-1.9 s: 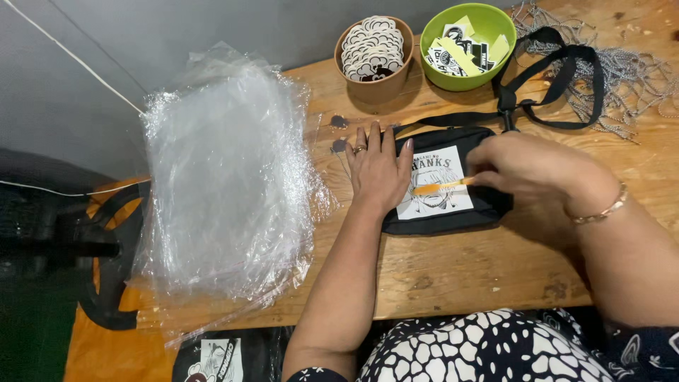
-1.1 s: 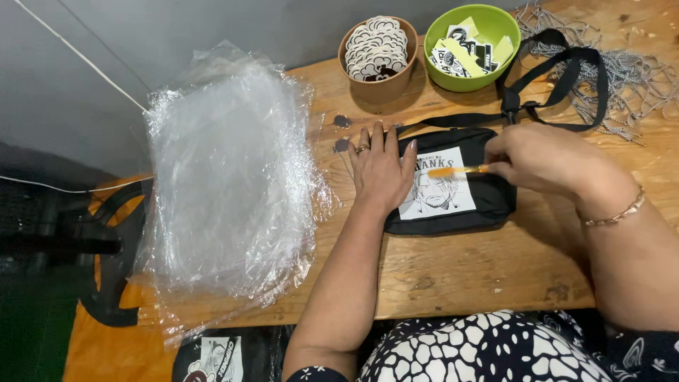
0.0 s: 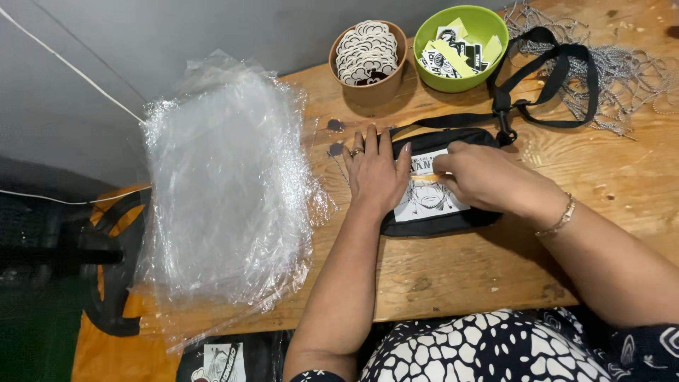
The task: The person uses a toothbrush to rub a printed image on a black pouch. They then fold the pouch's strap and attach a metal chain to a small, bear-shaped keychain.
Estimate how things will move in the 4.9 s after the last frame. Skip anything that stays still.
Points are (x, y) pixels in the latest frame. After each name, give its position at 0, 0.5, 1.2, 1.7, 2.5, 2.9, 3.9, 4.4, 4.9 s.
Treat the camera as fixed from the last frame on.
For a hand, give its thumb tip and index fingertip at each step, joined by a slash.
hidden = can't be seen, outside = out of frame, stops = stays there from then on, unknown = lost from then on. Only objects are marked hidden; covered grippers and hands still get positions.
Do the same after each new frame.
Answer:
orange toothbrush: (438, 177) (453, 163) (433, 167) (427, 168) (452, 146) (432, 157) (485, 136) (467, 144) (444, 169)
right hand: (443, 183)/(439, 182) (452, 173)/(450, 168) (435, 169)/(440, 170) (434, 174)/(427, 167) (459, 154)/(456, 149) (435, 162)/(442, 161) (489, 135)/(495, 140) (464, 144)/(471, 142) (441, 175)/(437, 170)

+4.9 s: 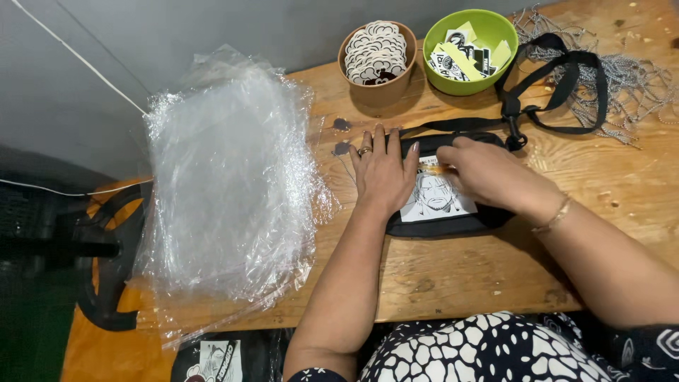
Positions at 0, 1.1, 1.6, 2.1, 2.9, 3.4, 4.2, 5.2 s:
orange toothbrush: (451, 171) (452, 168) (480, 151) (472, 182) (480, 156) (497, 155) (426, 173) (459, 162)
right hand: (448, 176)/(443, 171) (449, 174)/(444, 172) (482, 150)/(491, 148) (476, 185)/(486, 188) (486, 154)/(492, 157) (512, 153)/(517, 160) (434, 182)/(434, 175) (453, 163)/(463, 166)

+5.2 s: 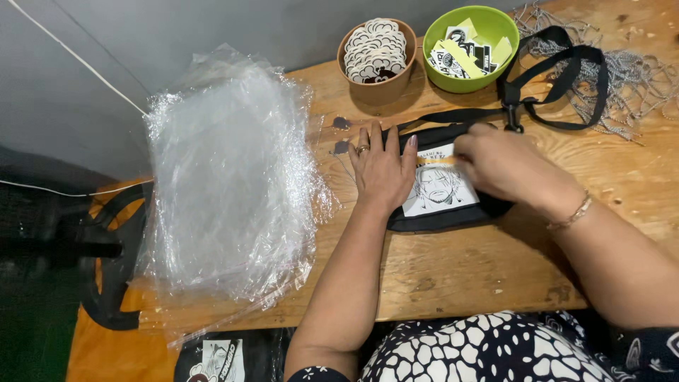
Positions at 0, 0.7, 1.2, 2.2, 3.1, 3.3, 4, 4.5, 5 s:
orange toothbrush: (459, 160) (445, 176) (436, 168) (495, 149) (433, 166) (488, 145) (489, 140) (479, 144) (453, 158)
right hand: (454, 162)/(463, 164) (442, 177)/(450, 179) (437, 173)/(447, 173) (500, 148)/(504, 145) (441, 171)/(436, 169) (495, 148)/(490, 141) (495, 140)/(501, 138) (484, 145)/(482, 139) (452, 164)/(448, 156)

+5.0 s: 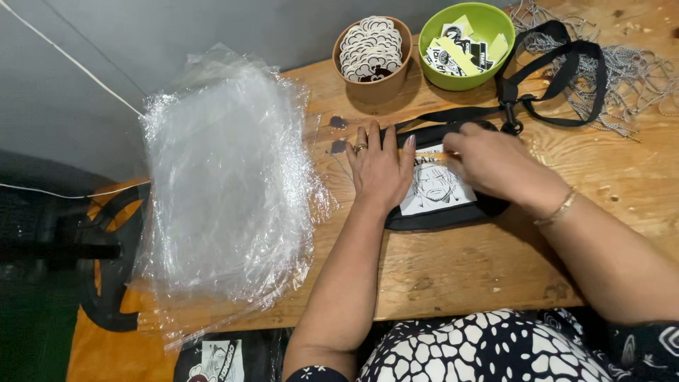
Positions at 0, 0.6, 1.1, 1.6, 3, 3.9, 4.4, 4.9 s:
orange toothbrush: (451, 156) (431, 161) (444, 160) (463, 170) (488, 161) (495, 139) (489, 148) (459, 143)
black pouch with printed patch and strap: (449, 177) (449, 179) (444, 186) (441, 183) (436, 179) (434, 188) (438, 205) (442, 214)
left hand: (413, 141)/(393, 129) (421, 143)/(398, 121) (418, 148)/(409, 125) (409, 153)/(404, 125) (405, 150)/(400, 122) (407, 162)/(410, 137) (392, 178)/(421, 153) (410, 178)/(414, 157)
right hand: (450, 162)/(446, 154) (441, 168)/(435, 158) (469, 167)/(459, 167) (466, 170)/(475, 171) (498, 161)/(504, 170) (498, 140)/(509, 141) (501, 152)/(510, 161) (464, 144)/(470, 141)

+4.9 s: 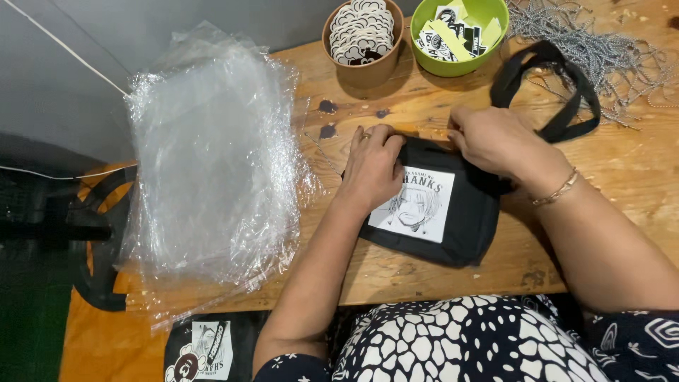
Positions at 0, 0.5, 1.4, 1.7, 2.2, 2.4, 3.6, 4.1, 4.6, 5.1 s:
orange toothbrush: (446, 132) (438, 118) stops
left hand: (397, 166)/(401, 145) (399, 168)/(395, 150) (401, 163)/(392, 161) (405, 167)/(397, 164) (404, 161)/(397, 162) (407, 162)/(399, 167) (402, 165)/(398, 157) (400, 157)/(405, 150) (421, 160)/(408, 144) (427, 165)/(407, 162)
right hand: (450, 133)/(457, 130) (439, 120)/(441, 114) (436, 160)/(442, 148) (413, 159)/(411, 152) (420, 146)/(414, 145) (414, 144)/(402, 141) (428, 182)/(420, 159) (430, 147)/(426, 150) (441, 112)/(436, 115) (451, 160)/(429, 165)

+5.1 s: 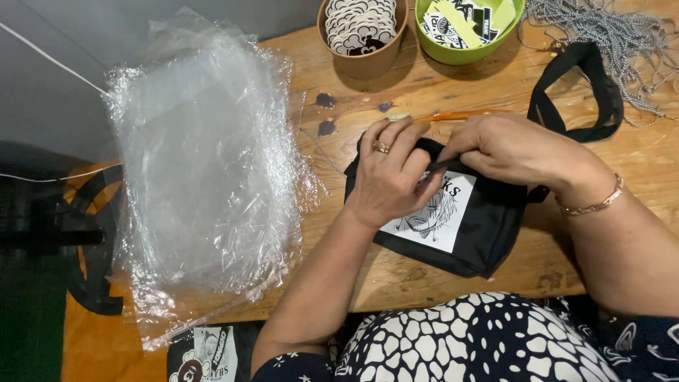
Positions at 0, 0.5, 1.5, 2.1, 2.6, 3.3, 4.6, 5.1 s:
left hand: (441, 167)/(419, 163) (445, 169)/(425, 167) (440, 169)/(407, 159) (430, 163)/(421, 152) (413, 173)/(433, 156) (420, 175)/(437, 162) (459, 182)/(459, 153) (443, 156)/(434, 134)
right hand: (465, 158)/(440, 162) (440, 162)/(470, 179) (508, 133)/(495, 122) (524, 156)/(517, 124) (480, 138)/(526, 107) (547, 118)/(546, 119) (454, 112)/(454, 62) (445, 119)/(433, 98)

